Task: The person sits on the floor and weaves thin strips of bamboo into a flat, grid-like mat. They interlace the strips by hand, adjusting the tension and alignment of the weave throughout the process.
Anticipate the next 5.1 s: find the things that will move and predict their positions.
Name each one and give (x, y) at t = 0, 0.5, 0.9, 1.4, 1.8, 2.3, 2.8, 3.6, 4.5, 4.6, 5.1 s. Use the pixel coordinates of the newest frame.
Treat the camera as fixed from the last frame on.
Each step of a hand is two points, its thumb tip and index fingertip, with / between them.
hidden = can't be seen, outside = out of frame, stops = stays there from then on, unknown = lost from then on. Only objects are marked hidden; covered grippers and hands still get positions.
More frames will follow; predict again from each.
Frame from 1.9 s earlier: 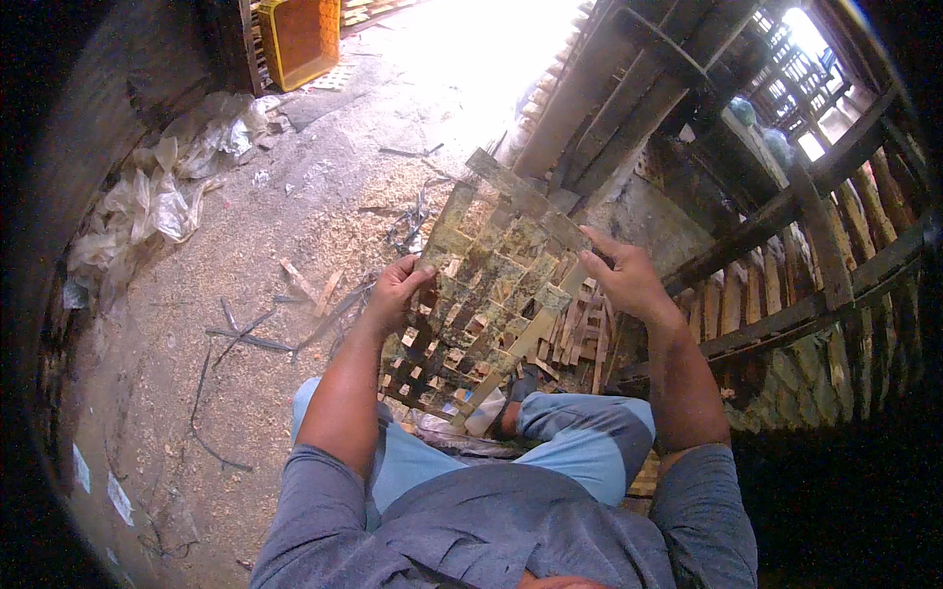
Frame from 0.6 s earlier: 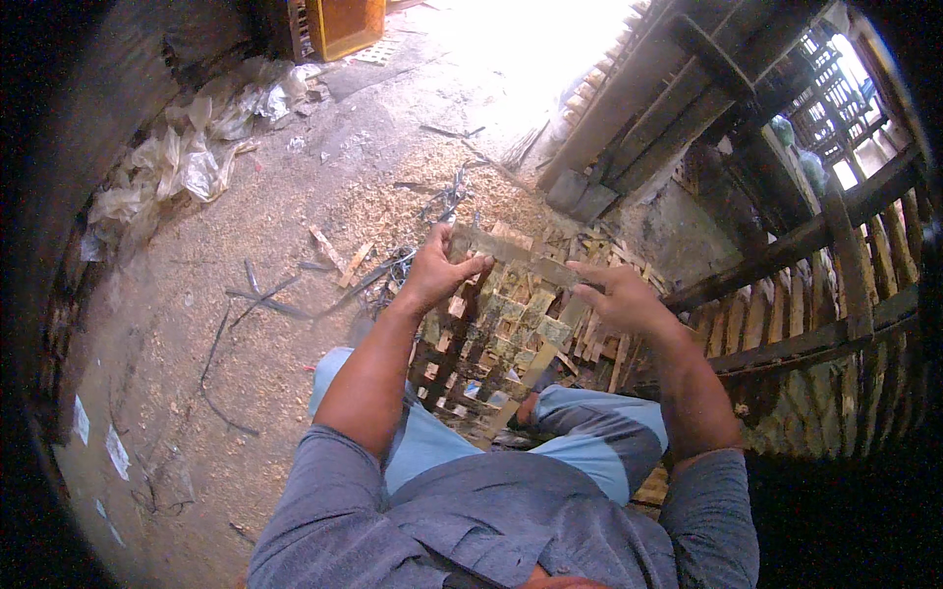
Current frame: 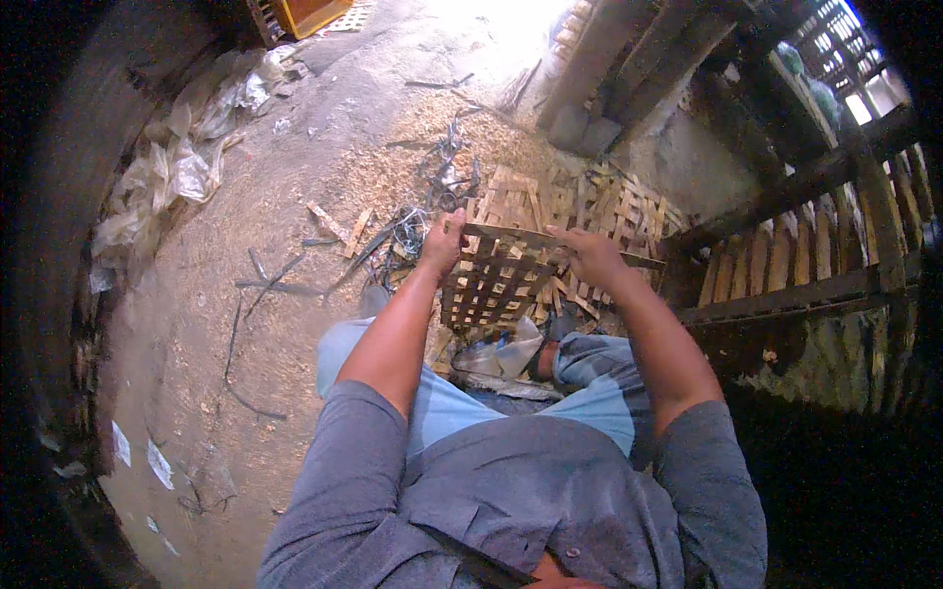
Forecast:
dark weathered woven bamboo mat: (497, 275) (498, 293) (496, 296) (497, 298) (494, 303) (494, 304) (507, 312) (496, 321) (551, 289) (568, 293) (564, 302)
long dark bamboo strip: (548, 240) (553, 262) (549, 267) (548, 271) (547, 274) (547, 278) (558, 280) (541, 276) (591, 256) (604, 259) (610, 269)
left hand: (463, 213)/(467, 221) (464, 226)/(468, 236) (460, 232)/(462, 240) (459, 237)/(465, 247) (454, 242)/(466, 254) (445, 244)/(461, 259) (535, 280)/(544, 255) (518, 279)/(514, 269) (564, 245)/(562, 244) (562, 262)/(569, 259) (561, 263)/(576, 255)
right hand: (572, 259)/(553, 231) (580, 282)/(550, 249) (573, 285)/(547, 254) (566, 293)/(547, 262) (571, 295)/(550, 271) (568, 298)/(562, 286) (564, 298)/(549, 280) (542, 281)/(543, 274) (581, 263)/(588, 248) (599, 279)/(606, 265) (600, 274)/(596, 265)

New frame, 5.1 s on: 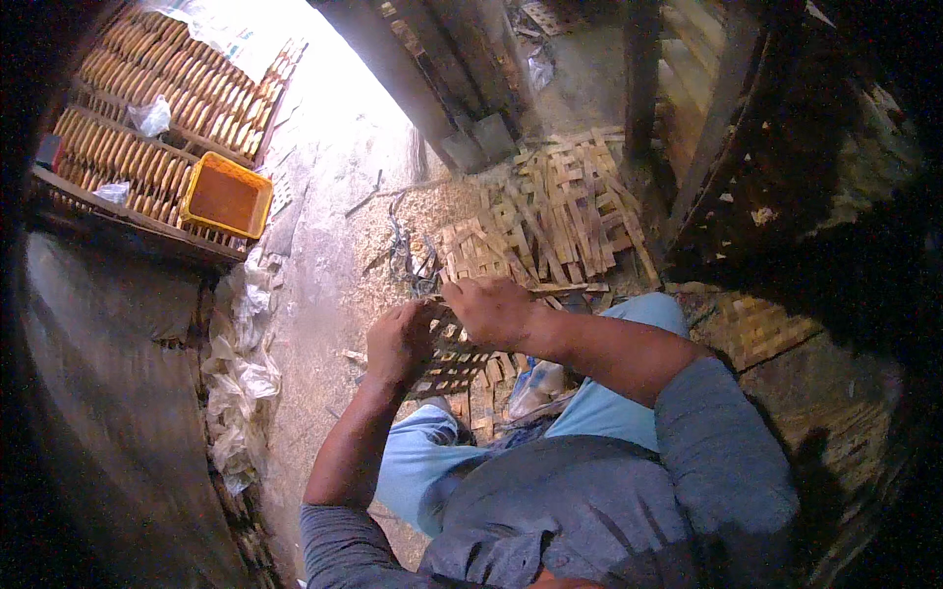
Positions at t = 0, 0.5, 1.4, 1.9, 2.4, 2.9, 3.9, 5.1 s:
dark weathered woven bamboo mat: (442, 361) (420, 366) (800, 291) (845, 463) (845, 463) hidden hidden hidden
tightly woven brown bamboo mat: (479, 258) (479, 258) (479, 258) (479, 258) (479, 258) (479, 258) (470, 273) (442, 245)
left hand: (430, 329)/(435, 315) (403, 337)/(415, 328) (296, 268)/(263, 194) (402, 292)/(378, 255) (397, 323)/(404, 325) (373, 341)/(371, 337) (412, 329)/(408, 336) (392, 327)/(402, 322)
right hand: (467, 312)/(462, 306) (480, 301)/(459, 264) (843, 449)/(849, 435) (810, 505)/(811, 509) (822, 412)/(831, 398) (543, 260)/(545, 261) (507, 308)/(501, 304) (491, 284)/(490, 271)

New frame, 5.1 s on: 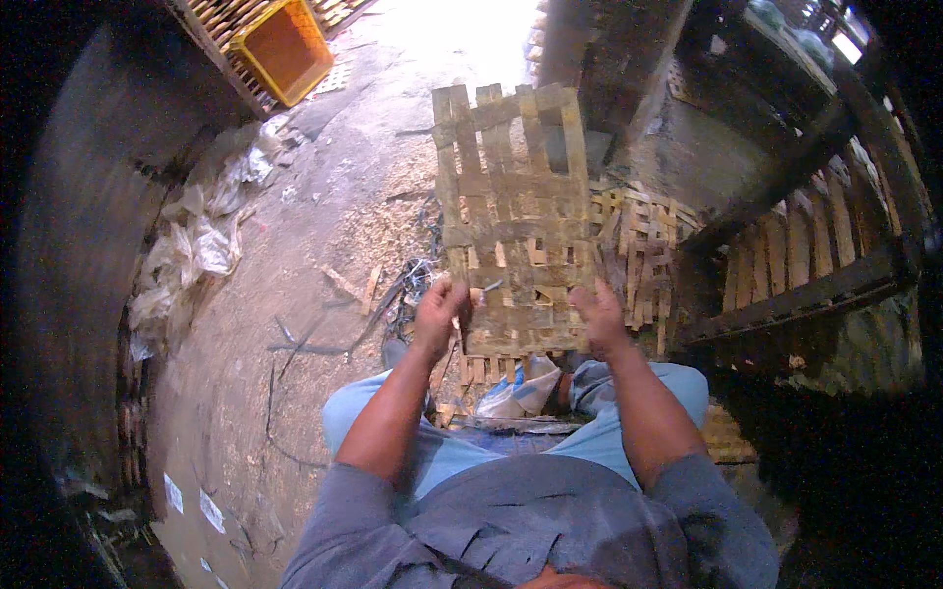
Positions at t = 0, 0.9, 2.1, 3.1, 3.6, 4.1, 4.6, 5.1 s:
tightly woven brown bamboo mat: (513, 221) (526, 321) (529, 349) (513, 361) (502, 370) (505, 369) (493, 367) (458, 335)
left hand: (450, 281)/(456, 279) (463, 288)/(467, 281) (473, 282)/(478, 295) (487, 270)/(488, 278) (471, 286)/(470, 291) (470, 288)/(471, 293) (460, 297)/(463, 301) (428, 277)/(432, 278)
right hand: (574, 292)/(572, 278) (571, 287)/(571, 281) (572, 259)/(577, 277) (568, 280)/(566, 286) (547, 286)/(548, 291) (549, 287)/(552, 293) (538, 291)/(543, 292) (593, 310)/(600, 303)

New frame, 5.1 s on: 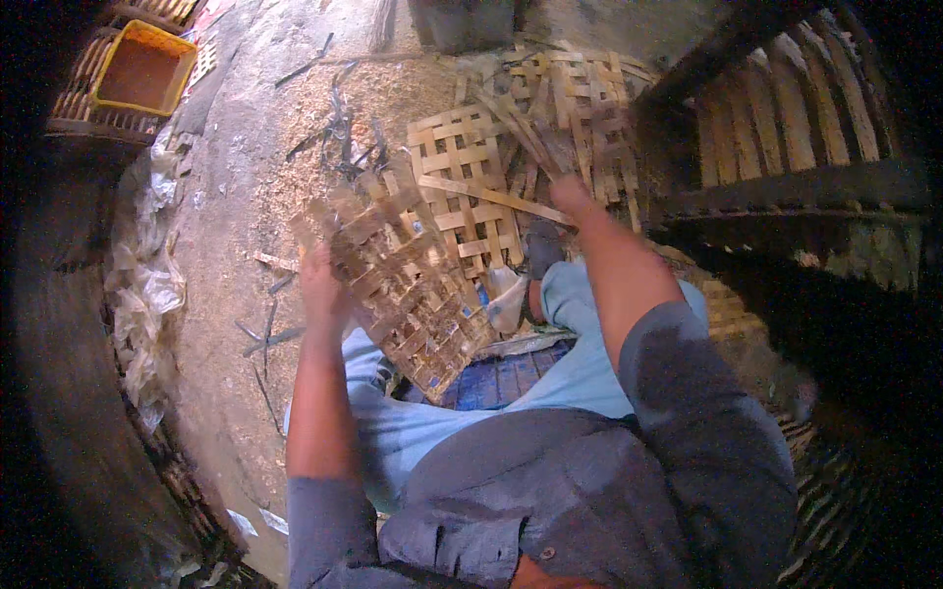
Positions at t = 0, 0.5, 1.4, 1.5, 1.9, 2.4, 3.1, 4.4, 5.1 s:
tightly woven brown bamboo mat: (398, 280) (374, 272) (374, 270) (372, 273) (398, 286) (398, 307) (405, 308) (413, 312) (413, 313)
thin brown bamboo strip: hidden hidden (533, 139) (529, 140) (363, 181) (357, 183) (376, 151) (408, 173) (406, 179)
left hand: (327, 248)/(336, 243) (291, 269)/(302, 258) (295, 262)/(305, 264) (294, 252)/(306, 250) (317, 241)/(333, 237) (324, 246)/(333, 244) (332, 243)/(342, 237) (353, 246)/(362, 236) (354, 250)/(361, 236)
right hand: (543, 198)/(550, 188) (569, 185)/(572, 174) (549, 188)/(560, 180) (546, 176)/(559, 168) (407, 169)/(383, 156) (388, 177)/(370, 159) (401, 174)/(398, 147) (401, 186)/(370, 153) (408, 187)/(374, 163)

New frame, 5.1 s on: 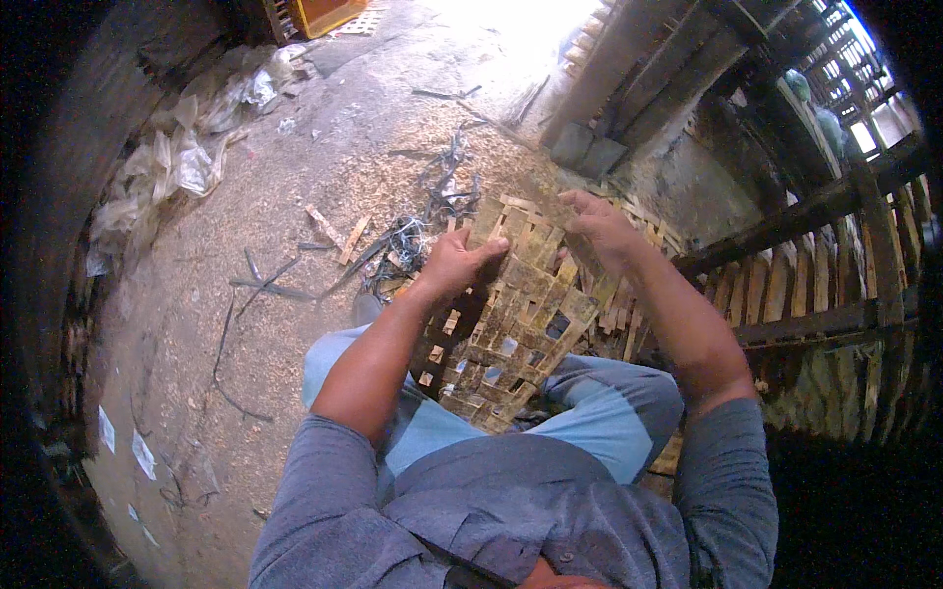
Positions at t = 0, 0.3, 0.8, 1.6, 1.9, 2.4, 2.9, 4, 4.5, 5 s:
tightly woven brown bamboo mat: (508, 317) (509, 317) (511, 321) (494, 322) (494, 327) (503, 323) (547, 200) (668, 560) hidden hidden
thin brown bamboo strip: (567, 224) (563, 227) (561, 248) (513, 240) (511, 243) (528, 238) hidden hidden hidden hidden
left hand: (504, 244)/(500, 240) (504, 245)/(499, 242) (507, 247)/(500, 246) (443, 226)/(446, 249) (460, 227)/(442, 248) (474, 231)/(469, 242) (513, 243)/(524, 234) (422, 248)/(431, 248) (418, 282)/(417, 274) (430, 283)/(416, 278)
right hand: (571, 228)/(548, 201) (570, 230)/(548, 203) (556, 245)/(537, 222) (553, 225)/(545, 249) (563, 234)/(553, 260) (597, 231)/(584, 245) (648, 340)/(653, 323) (661, 588)/outside (655, 385)/(653, 380) (592, 305)/(594, 304)

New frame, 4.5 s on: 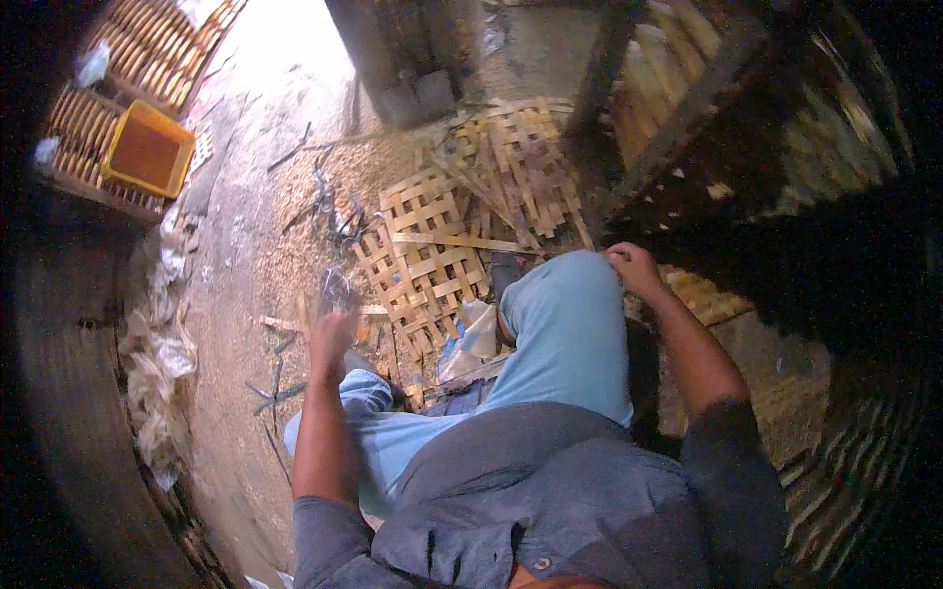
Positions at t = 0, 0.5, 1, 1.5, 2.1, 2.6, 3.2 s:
pale loosely woven bamboo mat: (435, 243) (435, 243) (435, 244) (398, 230) (387, 304) (405, 308) (340, 286)
left hand: (345, 317)/(344, 311) (347, 314)/(342, 315) (350, 302)/(342, 301) (338, 299)/(315, 281) (331, 288)/(331, 284) (333, 280)/(335, 282) (289, 293)/(294, 294)
right hand: (617, 260)/(615, 256) (519, 223)/(523, 220) (466, 272)/(488, 251) (442, 218)/(439, 223) (415, 228)/(413, 216) (419, 235)/(414, 228) (513, 193)/(517, 187)

